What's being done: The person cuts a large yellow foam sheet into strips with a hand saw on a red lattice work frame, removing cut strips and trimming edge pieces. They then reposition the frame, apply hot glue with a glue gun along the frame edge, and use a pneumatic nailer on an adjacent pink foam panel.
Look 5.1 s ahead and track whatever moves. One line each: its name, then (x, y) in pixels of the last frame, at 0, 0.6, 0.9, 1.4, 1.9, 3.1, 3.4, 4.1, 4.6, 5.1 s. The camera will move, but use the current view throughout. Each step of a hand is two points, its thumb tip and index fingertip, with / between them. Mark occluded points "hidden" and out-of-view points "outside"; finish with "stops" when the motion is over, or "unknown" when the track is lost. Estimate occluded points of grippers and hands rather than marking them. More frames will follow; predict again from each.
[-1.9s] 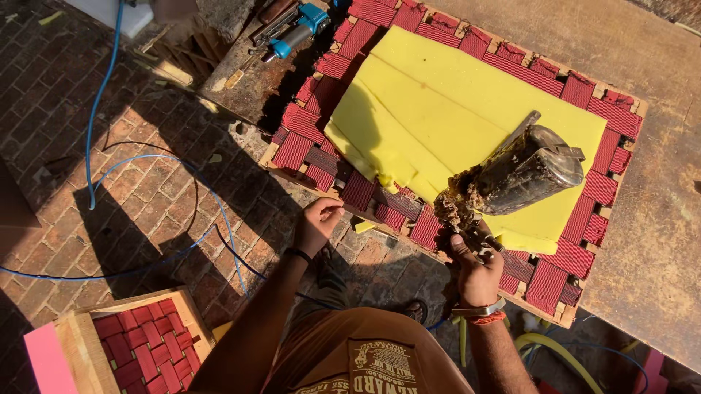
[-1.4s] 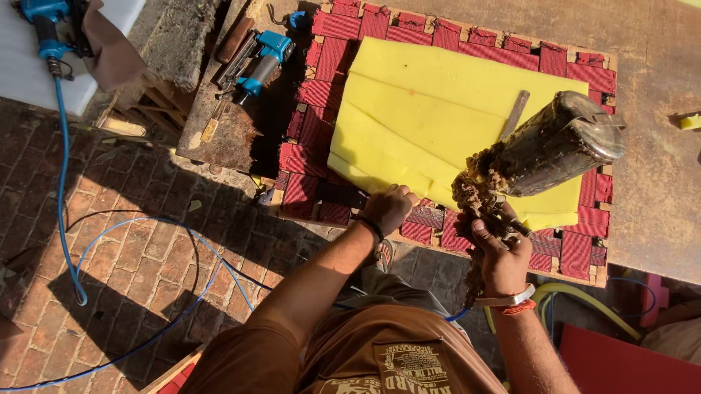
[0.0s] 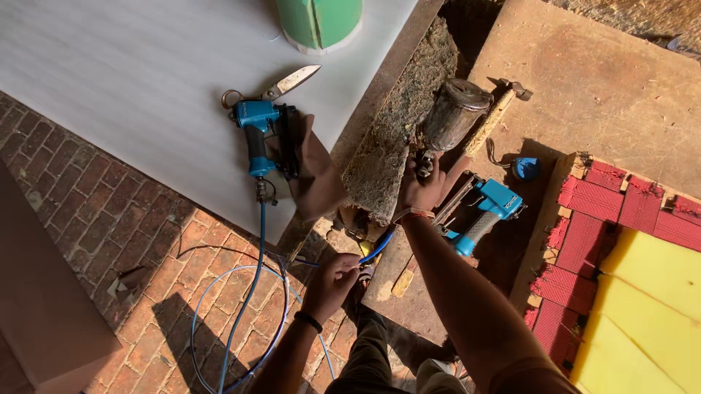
glue-crusted metal spray gun: (446, 129) (434, 145) (462, 166) stops
long flat metal saw blade: outside outside outside outside (684, 320) outside outside outside outside outside
small yellow foam offcut: hidden hidden hidden hidden hidden (560, 251) (521, 296) (530, 308) (530, 308) (536, 335)
small yellow foam offcut: hidden hidden hidden hidden hidden hidden (652, 378) (652, 378) (652, 378) outside
small yellow foam offcut: hidden hidden hidden hidden hidden hidden hidden (535, 358) (526, 329) (529, 335)
left hand: (357, 270)/(357, 258) (342, 267)/(352, 254) (397, 263)/(404, 257) (535, 329)/(539, 322) (586, 252)/(578, 246) (554, 241)/(547, 241) (527, 288)/(524, 278) (535, 382)/(519, 371) (510, 335)/(499, 328) (525, 335)/(547, 320)
right hand: (411, 162)/(433, 155) (407, 177)/(431, 169) (458, 258)/(465, 250) outside (605, 339)/(609, 329) outside/(585, 386) outside/(573, 393) outside outside outside

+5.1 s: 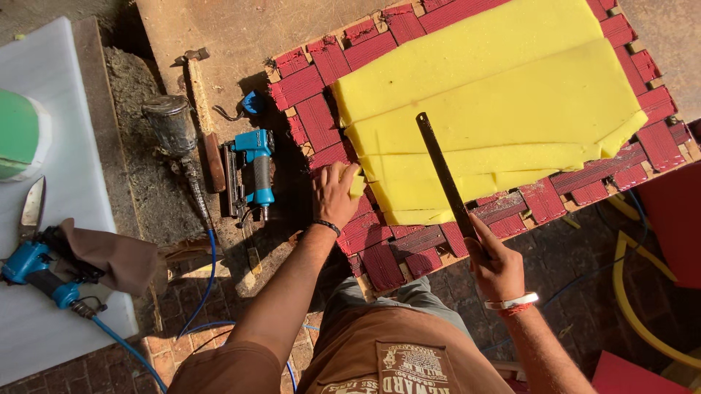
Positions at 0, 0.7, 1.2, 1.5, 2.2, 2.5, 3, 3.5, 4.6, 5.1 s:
long flat metal saw blade: (447, 181) (480, 186) (460, 174) (487, 138) (653, 165) (595, 105) outside outside (535, 78) (531, 139)
red webbed wooden frame with yellow foam pad: (482, 118) (482, 118) (482, 118) (483, 99) (596, 49) (645, 27) (614, 49) stops
small yellow foam offcut: (356, 184) (280, 205) hidden hidden hidden hidden hidden hidden hidden hidden
small yellow foam offcut: (356, 184) (293, 213) hidden hidden hidden hidden hidden hidden hidden hidden
small yellow foam offcut: (357, 187) (282, 206) hidden hidden hidden hidden hidden hidden hidden hidden
left hand: (357, 190)/(355, 167) (289, 198)/(285, 194) outside (316, 248)/(297, 244) (544, 259)/(539, 230) (465, 142)/(452, 122) (497, 78)/(491, 47) (489, 92)/(478, 83) (482, 76)/(482, 51) (474, 79)/(474, 58)
right hand: (467, 245)/(473, 214) (497, 253)/(503, 228) (499, 230)/(495, 202) (512, 208)/(506, 203) (628, 237)/(622, 233) (583, 174)/(578, 166) outside (543, 7)/outside (534, 117)/(542, 94) (539, 192)/(544, 168)

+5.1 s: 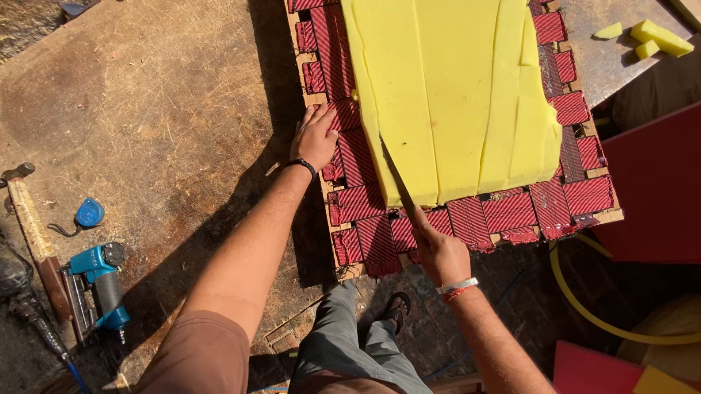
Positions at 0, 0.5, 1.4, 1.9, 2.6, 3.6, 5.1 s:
long flat metal saw blade: (399, 181) (408, 232) outside (577, 263) (670, 343) (488, 211) (503, 227)
short yellow foam strip: (383, 175) (374, 173) (623, 330) hidden hidden hidden hidden
long thin yellow foam strip: (359, 60) (359, 60) (359, 60) (350, 39) (580, 242) hidden hidden
left hand: (336, 129)/(332, 107) (374, 130)/(350, 118) (571, 290)/(586, 263) (378, 100)/(350, 89) (485, 300)/(488, 287) (333, 114)/(331, 97) (332, 111)/(335, 101)
right hand: (417, 233)/(417, 207) (426, 278)/(426, 251) outside (524, 323)/(529, 315) (572, 374)/(579, 369) (438, 261)/(452, 266) (449, 258)/(453, 255)

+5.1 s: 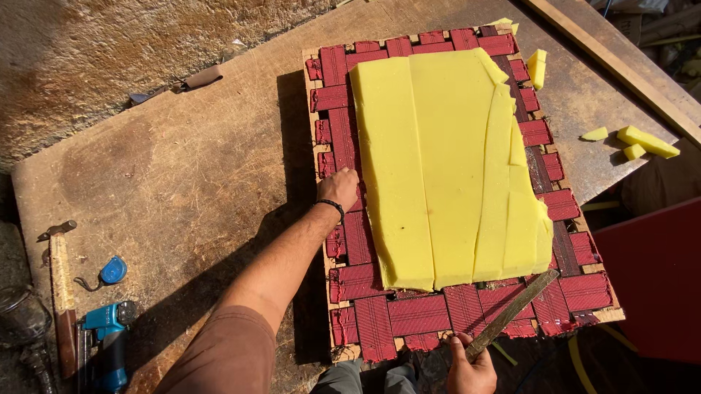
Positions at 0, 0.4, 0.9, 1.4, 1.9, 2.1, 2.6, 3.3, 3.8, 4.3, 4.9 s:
long flat metal saw blade: (512, 313) (517, 308) (498, 206) (408, 142) (233, 222) (225, 206) (234, 213) (284, 267) (298, 289) (336, 320) (349, 312)
red webbed wooden frame with yellow foam pad: (449, 181) (447, 179) (357, 185) (346, 199) (339, 184) stops
left hand: (347, 190)/(350, 182) (361, 194)/(350, 187) (330, 267)/(319, 262) (421, 277)/(416, 270) (251, 282)/(224, 275) (253, 282)/(223, 270) (251, 288)/(226, 272) (253, 284)/(230, 270) (250, 279)/(227, 265) (243, 276)/(223, 262) (299, 285)/(290, 290)
right hand: (456, 341)/(461, 338) (459, 349)/(465, 338) (501, 266)/(496, 251) (413, 212)/(399, 213) (277, 244)/(275, 239) (257, 228)/(250, 208) (268, 240)/(262, 222) (313, 290)/(303, 270) (337, 321)/(326, 298) (381, 349)/(364, 326) (413, 343)/(394, 315)

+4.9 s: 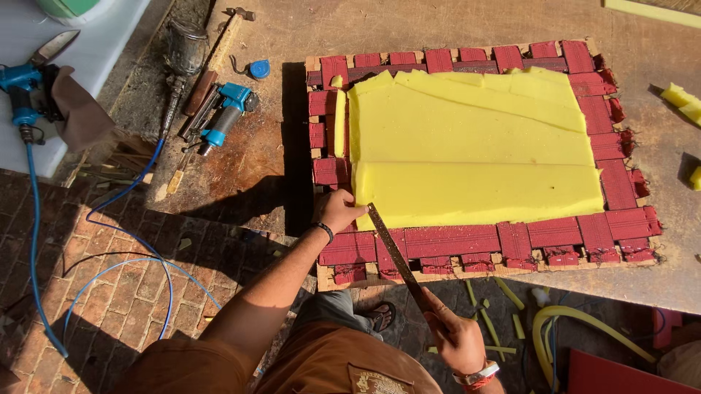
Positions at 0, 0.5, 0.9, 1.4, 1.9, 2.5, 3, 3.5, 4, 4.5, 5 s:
long flat metal saw blade: (395, 255) (421, 199) (441, 184) (512, 237) outside (629, 345) (562, 318) (524, 253) (423, 220) (435, 259) (473, 248)
red webbed wooden frame with yellow foam pad: (471, 153) (471, 153) (474, 166) (456, 178) (454, 171) (458, 171) (418, 158) (423, 153) (428, 149) (419, 170) (425, 157)
narrow yellow foam strip: (340, 123) (338, 104) (346, 69) (368, 70) (544, 348) (516, 385) hidden hidden hidden hidden hidden
thick yellow foam strip: (360, 197) (343, 120) (390, 180) (458, 267) (540, 373) hidden hidden hidden hidden hidden hidden
left hand: (366, 209)/(355, 207) (349, 145)/(337, 127) (342, 107)/(334, 95) (356, 100)/(348, 89) (489, 369)/(511, 321) (422, 289)/(432, 292) (329, 252)/(339, 259) (314, 224)/(321, 206) (271, 199)/(246, 173) (301, 217)/(290, 191) (368, 249)/(366, 254)
right hand: (428, 316)/(429, 286) (432, 262)/(442, 239) (435, 245)/(454, 226) (483, 290)/(481, 282) outside (572, 389)/(566, 385) (528, 362)/(522, 360) (500, 313)/(504, 316) (412, 285)/(412, 277) (404, 318)/(405, 313) (436, 304)/(433, 298)

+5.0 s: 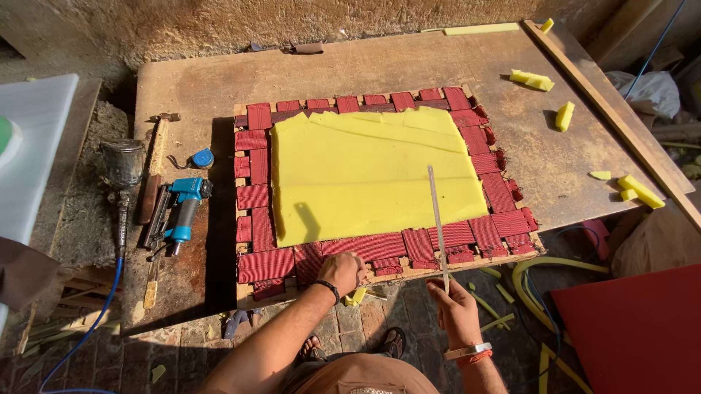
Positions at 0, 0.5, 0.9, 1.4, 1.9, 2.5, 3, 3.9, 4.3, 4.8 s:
long flat metal saw blade: (438, 228) (431, 218) (402, 213) (407, 221) (402, 219) (458, 220) (460, 210) (458, 195) (484, 156) (461, 176)
red webbed wooden frame with yellow foam pad: (378, 181) (378, 181) (378, 181) (378, 181) (372, 172) (400, 182) (438, 185) (441, 246) (448, 247) (448, 247)
left hand: (356, 272)/(356, 277) (348, 263)/(349, 269) (341, 251)/(337, 256) (323, 285)/(332, 276) (288, 253)/(284, 241) (325, 274)/(289, 272) (322, 241)/(312, 224) (319, 224)/(311, 211) stops
right hand: (433, 285)/(429, 282) (430, 269)/(426, 269) (409, 265)/(404, 265) (407, 273)/(404, 272) (409, 270)/(406, 270) (450, 263)/(442, 260) (451, 247)/(447, 243) (432, 218)/(451, 214) (461, 183)/(465, 182) (438, 205)/(452, 199)

